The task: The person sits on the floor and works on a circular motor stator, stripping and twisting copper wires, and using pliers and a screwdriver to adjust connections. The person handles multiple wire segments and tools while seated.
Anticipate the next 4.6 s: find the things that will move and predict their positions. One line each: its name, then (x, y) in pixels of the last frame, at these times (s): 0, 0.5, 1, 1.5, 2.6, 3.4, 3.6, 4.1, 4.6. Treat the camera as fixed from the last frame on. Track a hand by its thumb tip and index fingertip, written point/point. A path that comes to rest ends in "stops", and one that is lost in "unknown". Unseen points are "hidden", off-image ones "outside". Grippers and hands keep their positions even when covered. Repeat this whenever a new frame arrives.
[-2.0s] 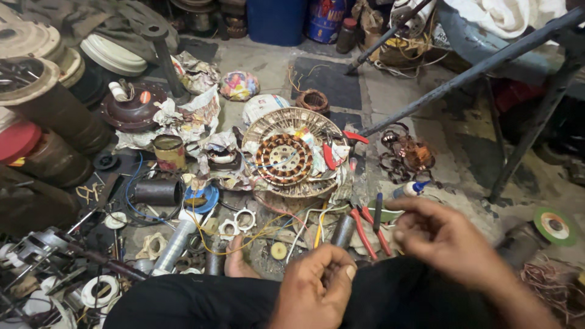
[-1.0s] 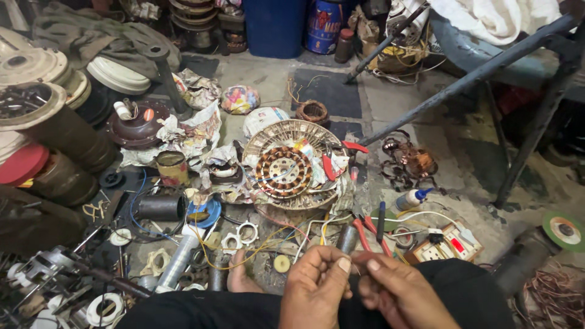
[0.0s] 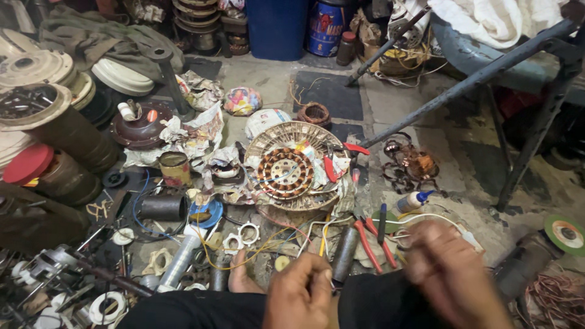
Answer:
small piece of sandpaper: (364, 274) (361, 270) (439, 247) (383, 277) hidden (373, 275) (422, 241) (429, 243) (378, 264)
thin copper wire: (334, 287) (336, 289) (338, 291) hidden (369, 286) hidden hidden hidden hidden
left hand: (329, 272)/(328, 272) (347, 276)/(343, 272) (327, 276)/(327, 269) (347, 275)/(347, 279) (367, 293)/(364, 294) (356, 291)/(355, 276) (355, 295)/(354, 280) (354, 291)/(353, 279) (367, 291)/(364, 279)
right hand: (417, 234)/(403, 239) (357, 277)/(350, 266) (444, 235)/(432, 246) (390, 272)/(384, 257) (385, 293)/(382, 287) (374, 279)/(372, 260) (409, 246)/(409, 231) (431, 244)/(430, 223) (396, 275)/(375, 268)

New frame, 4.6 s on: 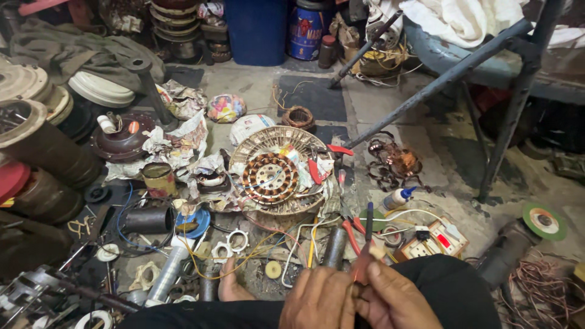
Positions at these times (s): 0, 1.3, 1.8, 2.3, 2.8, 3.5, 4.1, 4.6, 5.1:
small piece of sandpaper: (364, 263) (458, 243) (383, 278) (368, 280) (351, 282) (359, 274) (370, 257) (364, 264) (392, 242)
left hand: (351, 290)/(347, 277) (323, 285)/(319, 287) (329, 285)/(326, 270) (333, 288)/(332, 281) (333, 295)/(333, 279) (336, 298)/(334, 285) (346, 285)/(345, 277) (342, 286)/(338, 281) (335, 285)/(329, 287)
right hand: (382, 273)/(362, 267) (428, 249)/(418, 244) (395, 280)/(382, 252) (357, 278)/(354, 257) (354, 284)/(348, 274) (360, 275)/(357, 260) (382, 267)/(364, 262) (362, 279)/(350, 277) (390, 252)/(377, 260)

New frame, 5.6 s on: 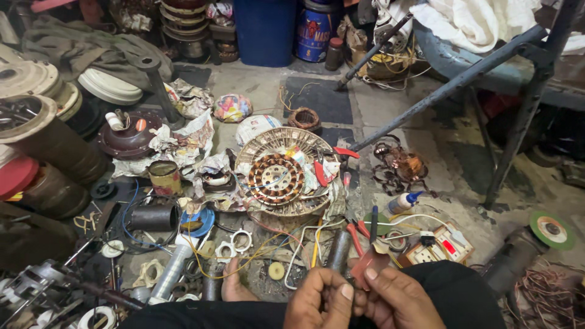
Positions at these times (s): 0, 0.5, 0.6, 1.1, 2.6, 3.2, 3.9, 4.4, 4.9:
small piece of sandpaper: (369, 265) (370, 270) (374, 266) (379, 258) (395, 283) (403, 271) (406, 268) (405, 265) (385, 267)
thin copper wire: (353, 284) (352, 290) (354, 289) (355, 278) (361, 275) (364, 275) (365, 278) (370, 278) (364, 271)
left hand: (346, 286)/(343, 286) (344, 291)/(339, 297) (343, 292)/(338, 299) (342, 279)/(340, 279) (342, 267)/(349, 273) (351, 271)/(345, 277) (351, 275)/(347, 278) (362, 282)/(360, 272) (354, 280)/(348, 276)
right hand: (373, 274)/(355, 273) (363, 281)/(355, 284) (368, 278)/(360, 282) (376, 265)/(363, 265) (375, 283)/(372, 278) (386, 270)/(377, 268) (387, 266)/(379, 269) (388, 264)/(379, 268) (397, 256)/(379, 252)

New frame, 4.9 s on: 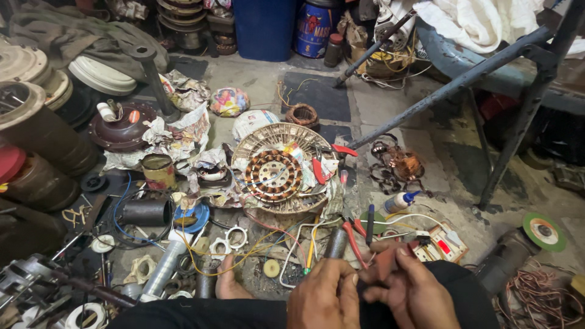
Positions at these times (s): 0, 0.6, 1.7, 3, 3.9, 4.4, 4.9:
small piece of sandpaper: (382, 265) (380, 273) (381, 281) (415, 262) hidden hidden hidden
thin copper wire: (362, 269) hidden hidden (369, 293) (363, 285) stops
left hand: (352, 277)/(347, 274) (353, 286)/(348, 282) (351, 291)/(345, 283) (352, 303)/(350, 306) (355, 291)/(353, 295) (351, 297)/(345, 297) (351, 292)/(347, 292)
right hand: (394, 254)/(376, 250) (368, 276)/(362, 272) (364, 290)/(357, 279) (401, 278)/(389, 251) (387, 289)/(369, 277) (377, 292)/(372, 288) (370, 291)/(366, 285)

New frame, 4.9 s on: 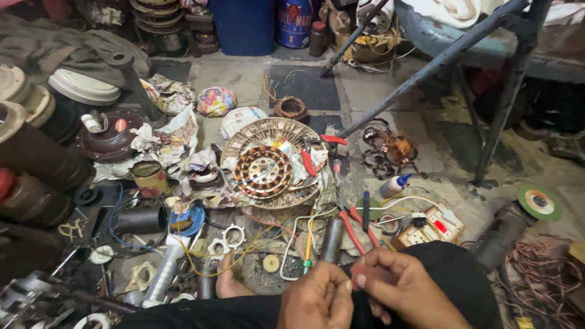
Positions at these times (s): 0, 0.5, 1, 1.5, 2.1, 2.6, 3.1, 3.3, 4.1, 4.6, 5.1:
small piece of sandpaper: hidden hidden hidden hidden (396, 298) (420, 247) (426, 226) hidden hidden hidden (378, 291)
thin copper wire: (353, 279) hidden hidden hidden hidden (349, 294) (353, 290) (353, 284) hidden hidden hidden
left hand: (343, 285)/(339, 286) (335, 286)/(328, 280) (343, 292)/(333, 290) (332, 283)/(328, 286) (350, 307)/(346, 310) (339, 305)/(335, 306) (340, 304)/(335, 307) (346, 296)/(345, 294) (347, 316)/(340, 323) (322, 291)/(318, 291) (342, 286)/(334, 279)
right hand: (362, 283)/(359, 277) (386, 260)/(385, 269) (351, 290)/(354, 290) (431, 247)/(412, 247) (377, 312)/(373, 307) (388, 258)/(384, 245) (414, 231)/(411, 216) (426, 256)/(405, 240) (359, 317)/(359, 308) (431, 266)/(431, 257) (387, 287)/(370, 269)

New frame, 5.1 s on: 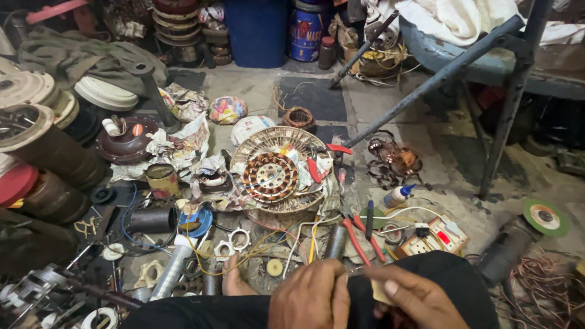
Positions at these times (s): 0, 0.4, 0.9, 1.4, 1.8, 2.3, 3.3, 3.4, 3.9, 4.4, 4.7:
small piece of sandpaper: (380, 291) (381, 279) (400, 278) (421, 249) (394, 267) hidden hidden hidden (312, 281) (329, 263) (328, 268)
thin copper wire: hidden hidden (355, 283) (355, 286) (363, 286) (361, 285) (367, 269) (367, 272) (342, 261) (346, 272) (335, 276)
left hand: (344, 279)/(337, 272) (352, 285)/(345, 278) (344, 296)/(341, 292) (343, 298)/(339, 294) (349, 295)/(344, 295) (349, 292)/(346, 296) (348, 273)/(344, 268) (356, 273)/(353, 269) (336, 268)/(333, 271) (340, 274)/(337, 273) (319, 265)/(325, 265)
right hand: (389, 286)/(374, 269) (371, 289)/(368, 278) (397, 277)/(399, 269) (401, 257)/(397, 238) (389, 269)/(384, 256) (374, 292)/(360, 279) (387, 273)/(383, 272) (382, 275)/(377, 275) (375, 287)/(370, 274) (355, 273)/(349, 271) (348, 280)/(345, 277)

